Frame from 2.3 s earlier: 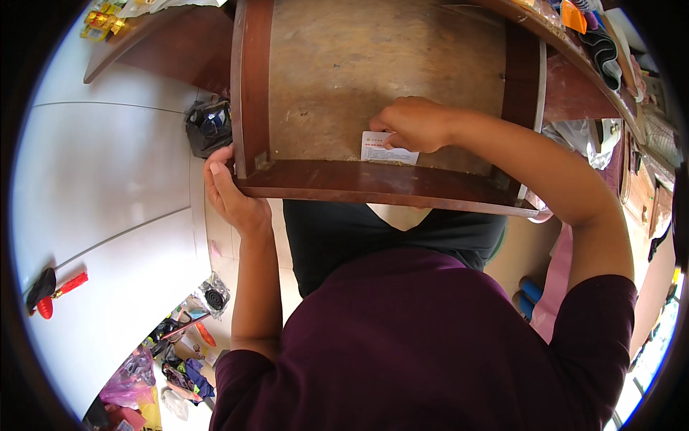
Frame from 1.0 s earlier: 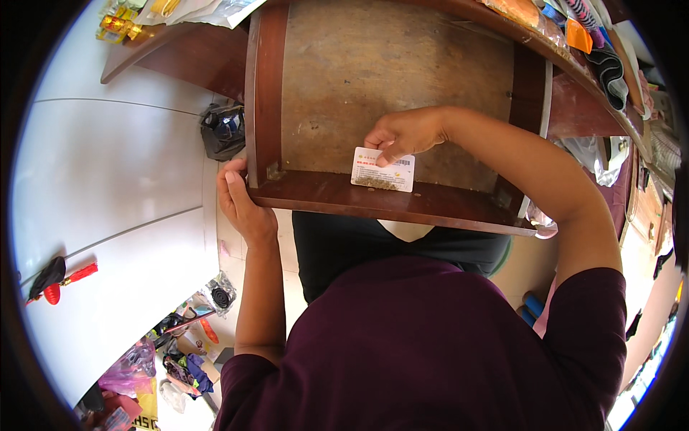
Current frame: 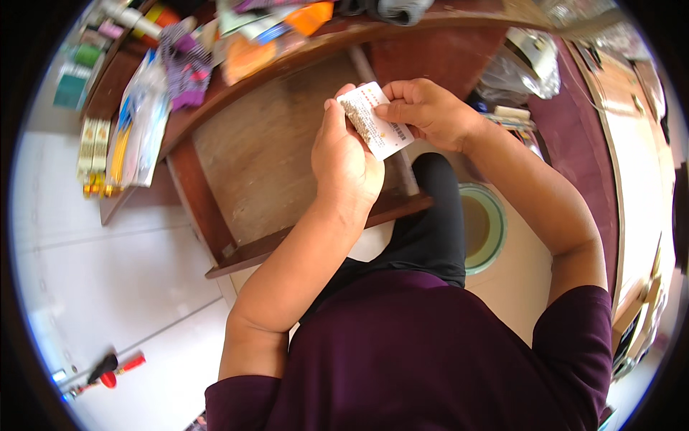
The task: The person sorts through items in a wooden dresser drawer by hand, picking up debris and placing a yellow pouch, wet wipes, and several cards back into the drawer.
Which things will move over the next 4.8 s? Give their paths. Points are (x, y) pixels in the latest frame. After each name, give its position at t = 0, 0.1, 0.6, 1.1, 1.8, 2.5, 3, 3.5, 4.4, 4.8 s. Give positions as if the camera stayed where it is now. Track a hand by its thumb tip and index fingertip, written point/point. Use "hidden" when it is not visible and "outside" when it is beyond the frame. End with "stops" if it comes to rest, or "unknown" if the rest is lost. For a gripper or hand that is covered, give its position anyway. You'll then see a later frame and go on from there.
white printed card: (375, 121) (421, 110) (547, 162) (515, 188) (514, 188) (352, 150) (322, 116) (334, 100) (366, 142) (365, 144)
left hand: (326, 103)/(353, 88) (379, 83)/(404, 74) (543, 128)/(547, 138) (525, 135)/(523, 143) (512, 125)/(516, 131) (349, 271)/(357, 253) (213, 264)/(211, 250) (191, 258)/(189, 246) (179, 258)/(178, 248) (183, 254)/(182, 245)
right hand: (378, 111)/(372, 113) (429, 101)/(419, 102) (553, 161)/(547, 156) (518, 188)/(517, 189) (512, 184)/(518, 191) (373, 134)/(366, 129) (321, 107)/(322, 103) (328, 88)/(328, 90) (368, 136)/(363, 130) (367, 142)/(364, 137)

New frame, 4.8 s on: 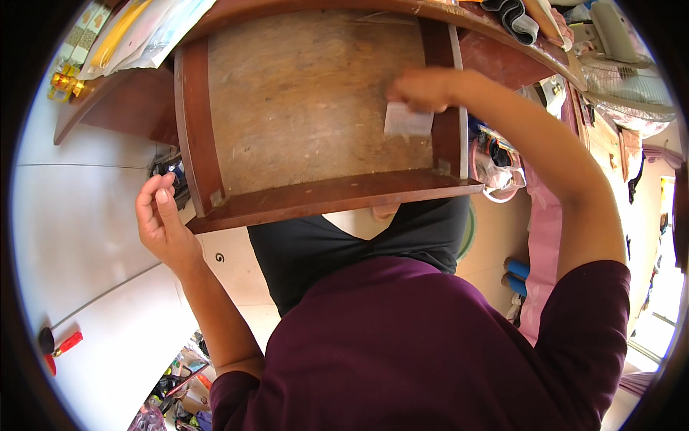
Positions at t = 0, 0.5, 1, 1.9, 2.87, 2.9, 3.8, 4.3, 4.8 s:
white printed card: (409, 119) (408, 145) (412, 138) (383, 162) (296, 132) (288, 132) (317, 172) (312, 84) (301, 109)
left hand: (159, 189)/(159, 176) (159, 189)/(162, 177) (158, 190)/(162, 178) (165, 182)/(167, 173) (168, 186)/(170, 176) stops
right hand: (412, 117)/(411, 111) (413, 136)/(411, 128) (419, 130)/(415, 125) (390, 146)/(385, 141) (313, 127)/(307, 120) (302, 128)/(296, 122) (324, 151)/(317, 150) (319, 80)/(313, 66) (308, 108)/(296, 91)

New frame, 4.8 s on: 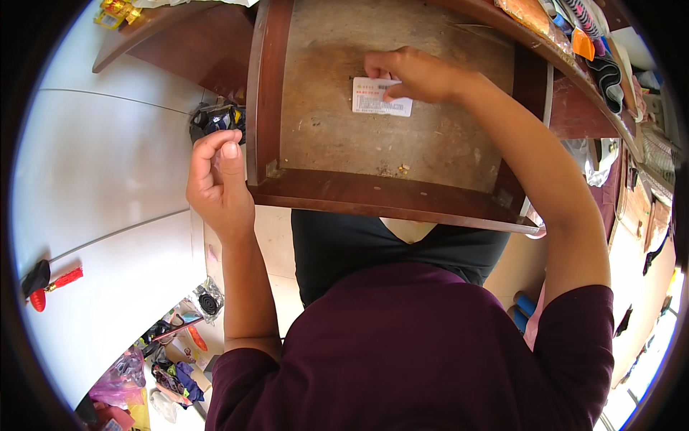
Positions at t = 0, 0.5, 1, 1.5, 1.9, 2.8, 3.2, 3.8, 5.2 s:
white printed card: (382, 97) (387, 124) (398, 161) (399, 162) (396, 162) (387, 166) (381, 170) (432, 144) (554, 239)
left hand: (227, 144)/(231, 135) (227, 143)/(230, 135) (224, 143)/(230, 134) (227, 141)/(231, 132) (228, 137)/(231, 130) (228, 137)/(230, 130) (228, 136)/(231, 130) (275, 114)/(278, 109) (563, 215)/(561, 225)
right hand: (389, 98)/(381, 78) (396, 124)/(393, 113) (406, 154)/(405, 140) (403, 156)/(405, 144) (399, 161)/(391, 153) (389, 167)/(377, 163) (383, 172)/(371, 168) (439, 147)/(420, 140) (557, 243)/(555, 235)

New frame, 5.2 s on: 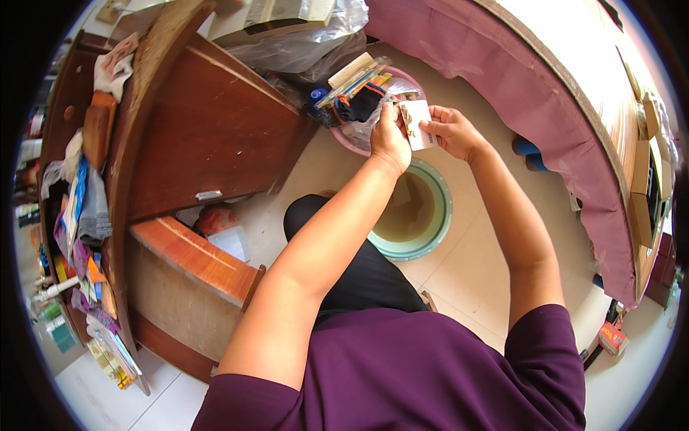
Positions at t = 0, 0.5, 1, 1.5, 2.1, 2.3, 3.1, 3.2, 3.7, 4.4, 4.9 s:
white printed card: (417, 124) (419, 141) (421, 139) (344, 191) (194, 304) (222, 294) (227, 323) (227, 323) (228, 323) (226, 327) (224, 336)
left hand: (380, 102)/(406, 99) (363, 109)/(381, 114) (361, 111)/(381, 114) (317, 199)/(351, 187) (261, 390)/(255, 370) (256, 392)/(249, 377) (228, 397)/(220, 388) (216, 392)/(210, 384) (198, 376)/(193, 367) (199, 368)/(196, 362) (200, 363)/(198, 356)
right hand: (422, 123)/(415, 116) (419, 138)/(422, 135) (418, 136)/(426, 138) (418, 113)/(422, 112) (188, 296)/(183, 296) (213, 289)/(209, 285) (221, 321)/(216, 316) (221, 321)/(217, 317) (221, 321)/(219, 318) (220, 325)/(218, 321) (219, 335)/(219, 331)

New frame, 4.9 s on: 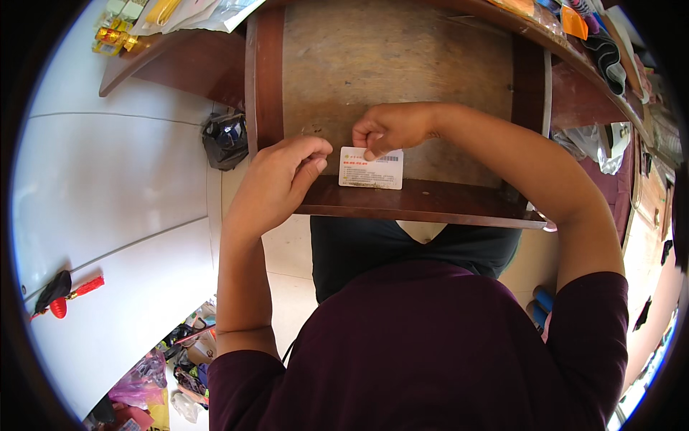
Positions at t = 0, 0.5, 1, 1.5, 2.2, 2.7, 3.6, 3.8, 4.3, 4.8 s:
white printed card: (370, 168) (406, 132) (574, 175) (559, 239) (537, 227) (547, 226) (561, 163) (499, 139) (464, 160) (467, 162)
left hand: (319, 157)/(322, 146) (328, 97)/(361, 86) (553, 122)/(566, 127) (565, 211)/(565, 218) (549, 215)/(543, 218) (562, 223)/(553, 222) (516, 174)/(511, 170) (454, 158)/(450, 160) (304, 96)/(303, 80) outside
right hand: (368, 161)/(365, 156) (407, 118)/(400, 115) (573, 165)/(565, 160) (560, 239)/(557, 237) (539, 227)/(536, 231) (546, 225)/(543, 229) (556, 154)/(553, 152) (503, 137)/(508, 128) (475, 152)/(468, 138) outside

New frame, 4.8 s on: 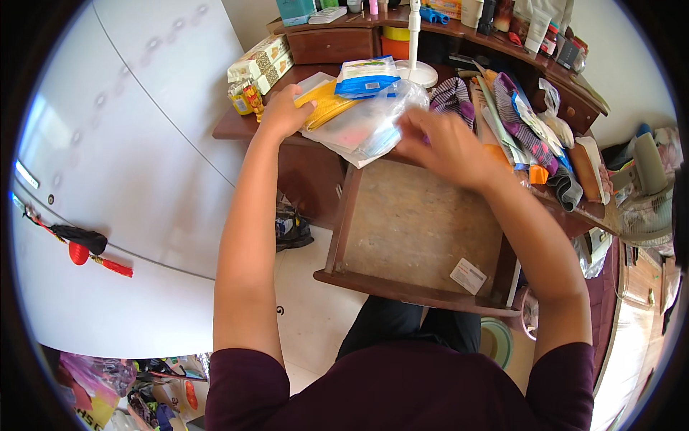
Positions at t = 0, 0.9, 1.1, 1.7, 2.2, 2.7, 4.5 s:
stack of blue and white wet wipe packs: (367, 79) (357, 51) (345, 32) (417, 136) (412, 252) (386, 219) (394, 194)
single blue and white wet wipe pack: (536, 125) (536, 125) (536, 125) (527, 118) (578, 92) (408, 251) (385, 241)
left hand: (310, 102)/(299, 91) (339, 51)/(344, 55) (322, 34)/(326, 34) (383, 134)/(396, 132) (402, 251)/(403, 244) (384, 220)/(394, 228) (369, 202)/(360, 185)
right hand: (407, 143)/(409, 128) (371, 61)/(389, 28) (427, 47)/(436, 21) (537, 147)/(532, 114) (579, 107)/(578, 90) (431, 256)/(421, 252) (400, 220)/(407, 210)

